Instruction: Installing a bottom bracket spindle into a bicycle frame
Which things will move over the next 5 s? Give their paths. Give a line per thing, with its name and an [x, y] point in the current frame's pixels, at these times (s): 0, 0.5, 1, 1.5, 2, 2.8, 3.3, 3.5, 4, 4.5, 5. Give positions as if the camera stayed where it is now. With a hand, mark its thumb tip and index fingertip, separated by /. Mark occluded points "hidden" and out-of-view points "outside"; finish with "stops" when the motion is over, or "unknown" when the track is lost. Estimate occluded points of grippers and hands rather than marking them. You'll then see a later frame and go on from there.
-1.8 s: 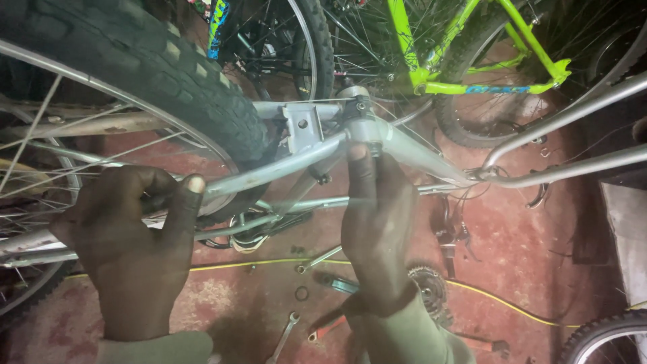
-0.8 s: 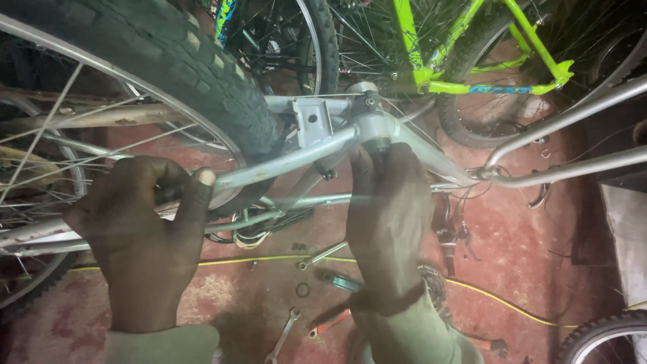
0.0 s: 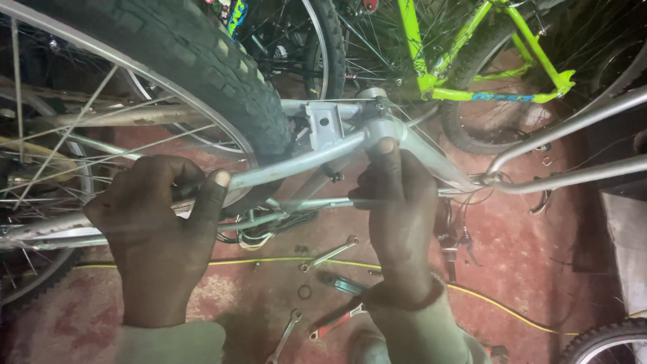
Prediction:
right hand: [391, 137]/[366, 178] [370, 155]/[390, 168] [371, 146]/[383, 184] [387, 152]/[359, 180] [383, 151]/[371, 184] [375, 146]/[370, 169] [372, 147]/[386, 176] [381, 141]/[373, 181] [405, 133]/[375, 164] [363, 160]/[396, 158] [370, 148]/[391, 163]

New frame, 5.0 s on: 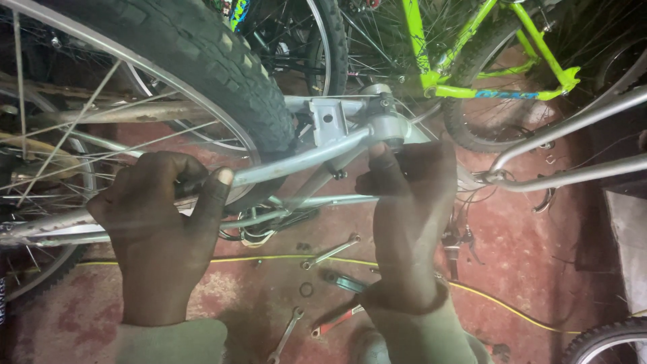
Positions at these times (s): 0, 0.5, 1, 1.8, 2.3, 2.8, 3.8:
right hand: [378, 143]/[398, 158] [382, 138]/[402, 155] [393, 135]/[393, 156] [387, 138]/[375, 156] [419, 152]/[397, 161] [473, 148]/[426, 147] [400, 158]/[424, 154]

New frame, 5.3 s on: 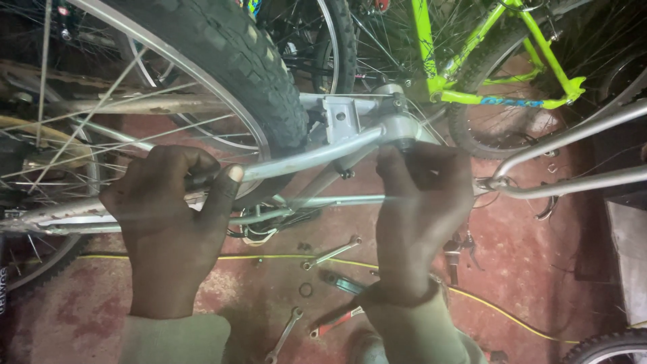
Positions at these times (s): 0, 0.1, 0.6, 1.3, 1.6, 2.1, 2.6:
right hand: [387, 152]/[408, 150] [388, 152]/[411, 151] [410, 147]/[408, 148] [392, 144]/[396, 169] [398, 145]/[396, 175] [391, 144]/[400, 168] [418, 132]/[388, 166]

